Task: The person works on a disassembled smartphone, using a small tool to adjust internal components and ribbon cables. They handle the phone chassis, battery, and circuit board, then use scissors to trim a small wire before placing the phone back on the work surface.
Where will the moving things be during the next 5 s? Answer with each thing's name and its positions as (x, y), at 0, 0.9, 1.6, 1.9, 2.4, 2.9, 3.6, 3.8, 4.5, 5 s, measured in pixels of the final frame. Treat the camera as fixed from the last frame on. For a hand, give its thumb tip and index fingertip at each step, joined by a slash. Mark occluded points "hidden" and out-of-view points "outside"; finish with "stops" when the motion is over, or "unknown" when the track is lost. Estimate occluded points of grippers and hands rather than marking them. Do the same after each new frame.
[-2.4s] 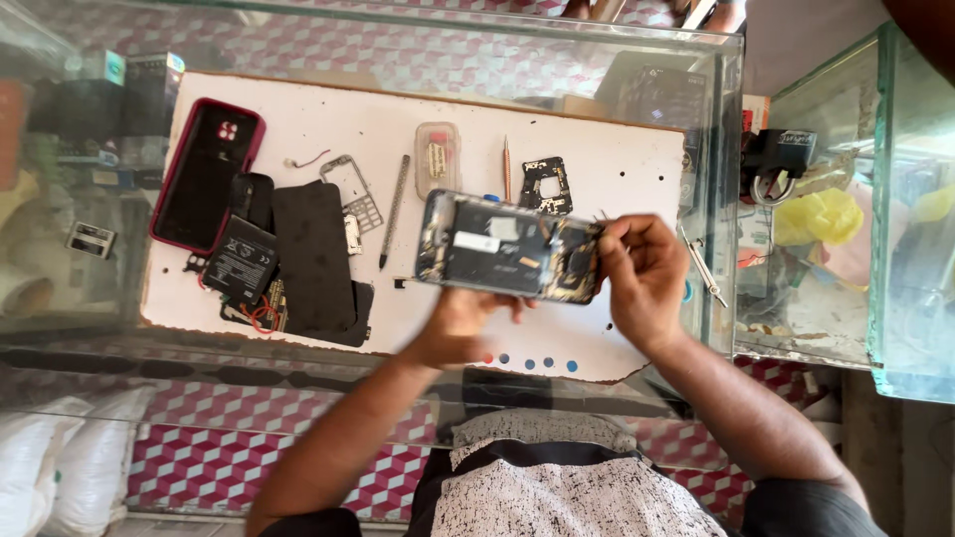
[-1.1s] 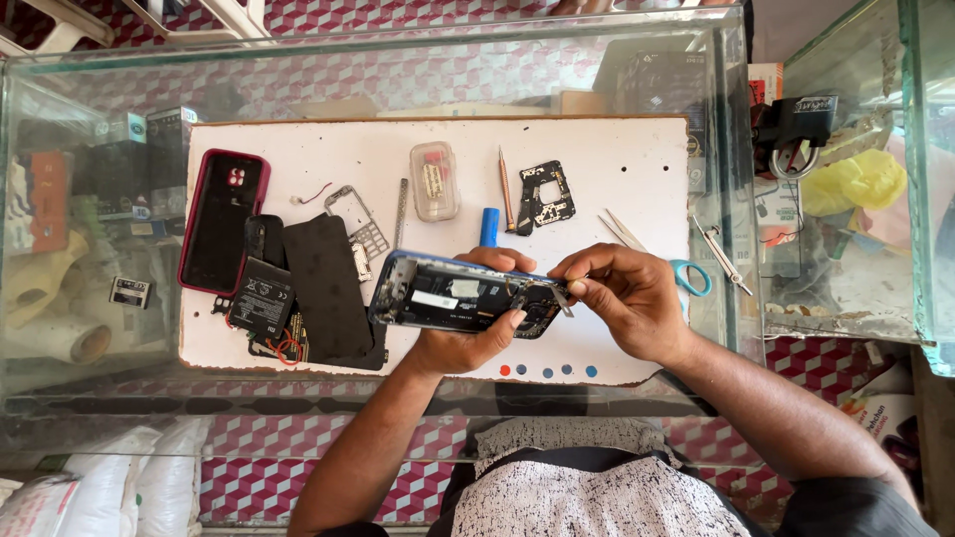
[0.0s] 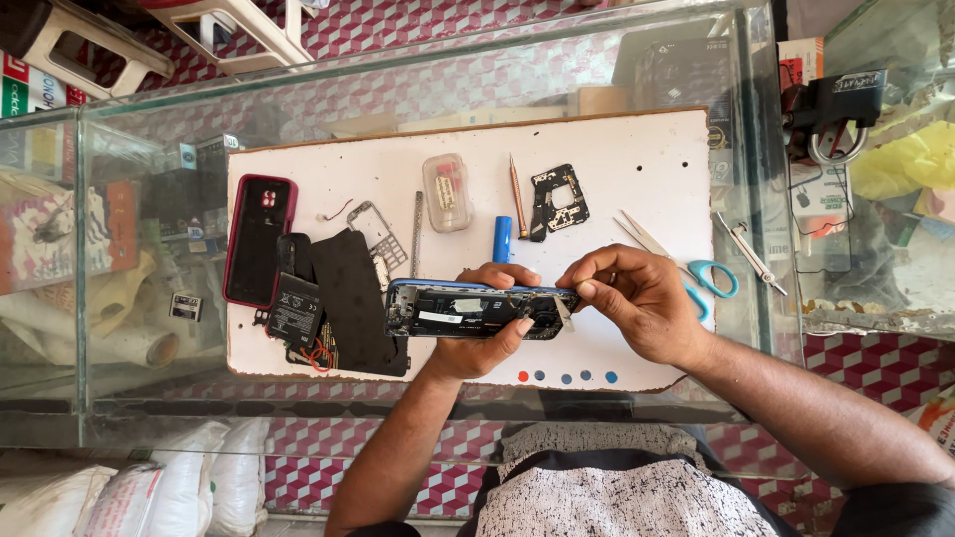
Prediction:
disassembled smartphone chassis: (477, 310) (490, 305) (477, 293) (475, 292) (495, 306) (530, 300) (528, 314) (535, 322) (540, 320) (547, 321)
left hand: (527, 322)/(508, 284) (531, 334)/(524, 274) (499, 307)/(508, 278) (493, 300)/(500, 273) (510, 320)/(514, 295) (545, 334)/(527, 261) (546, 332)/(517, 268) (546, 330)/(512, 259) (547, 330)/(516, 265) (553, 334)/(522, 266)
right hand: (587, 291)/(573, 281) (587, 292)/(580, 282) (610, 263)/(608, 253) (610, 260)/(607, 250) (629, 242)/(623, 232) (657, 344)/(660, 317) (637, 393)/(634, 371) (642, 399)/(637, 381) (640, 394)/(631, 369) (635, 387)/(632, 357)

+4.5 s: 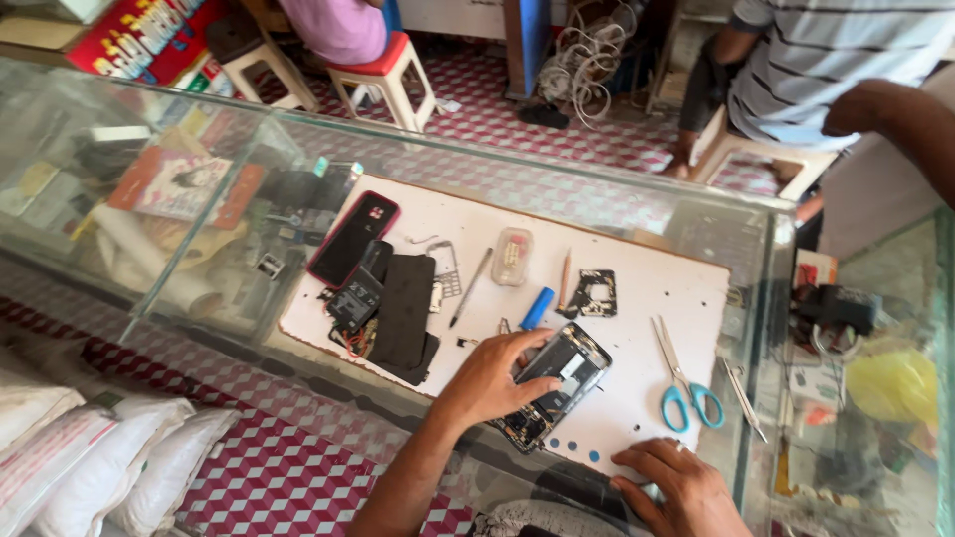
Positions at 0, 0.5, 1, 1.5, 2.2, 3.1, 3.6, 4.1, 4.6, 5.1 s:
left hand: (558, 390)/(551, 330) (563, 393)/(556, 330) (564, 396)/(551, 330) (545, 393)/(536, 334) (414, 408)/(406, 397) (410, 410)/(404, 405) (379, 456)/(382, 446) (173, 425)/(172, 418) (8, 392)/outside outside
right hand: (618, 485)/(618, 458) (614, 483)/(620, 455) (615, 482)/(619, 454) (618, 485)/(621, 460) (625, 473)/(632, 461) (680, 430)/(688, 421) (674, 414)/(685, 410) (350, 407)/(352, 406) (108, 315)/(104, 306) outside

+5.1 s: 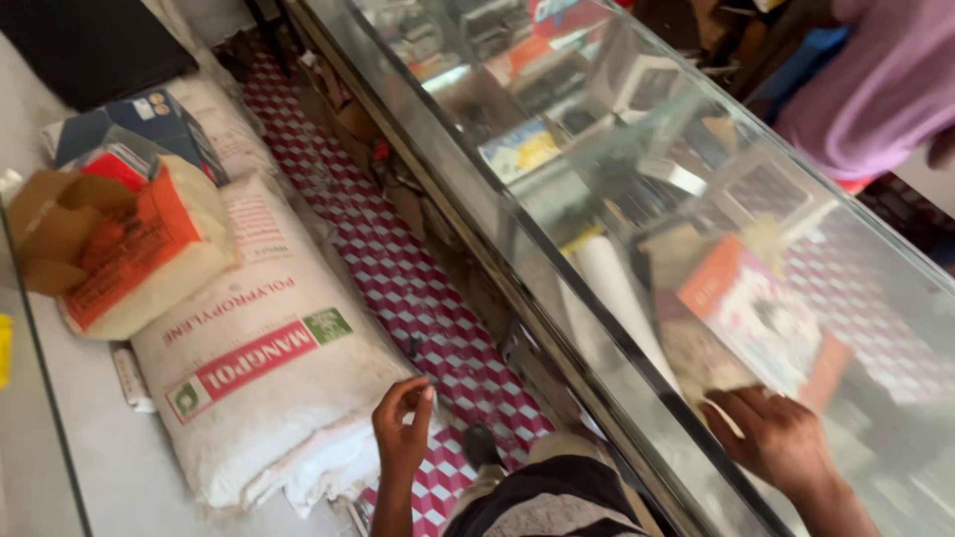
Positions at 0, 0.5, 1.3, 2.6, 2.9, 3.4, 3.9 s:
left hand: (432, 392)/(429, 383) (395, 283)/(394, 280) (281, 69)/(284, 70) outside outside outside outside
right hand: (710, 406)/(716, 397) (603, 216)/(607, 207) outside outside outside outside outside

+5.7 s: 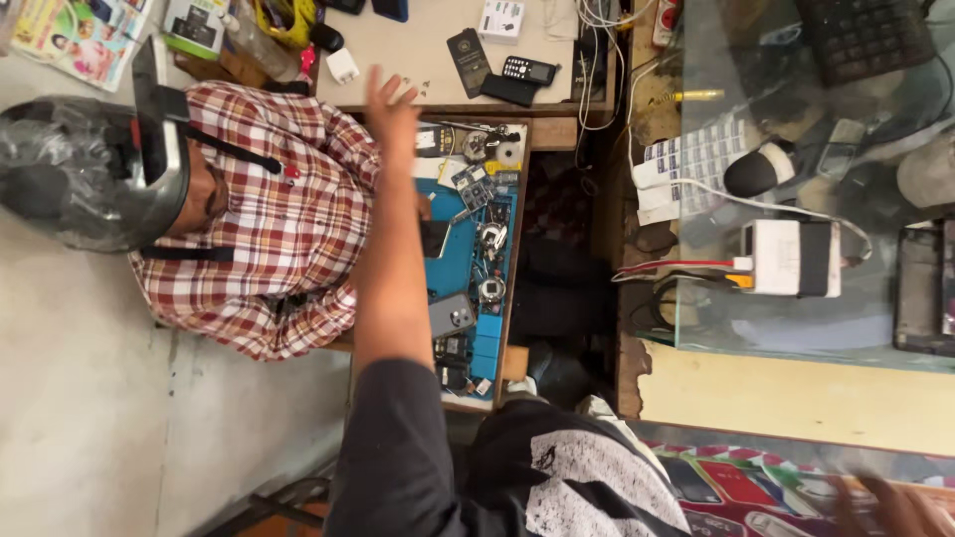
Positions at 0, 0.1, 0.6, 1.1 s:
small pink-red tool: (306, 61) (306, 61) (322, 53) (328, 39)
left hand: (410, 83)/(375, 55) (384, 71)/(346, 52) (365, 55)/(300, 30) (392, 41)/(324, 25)

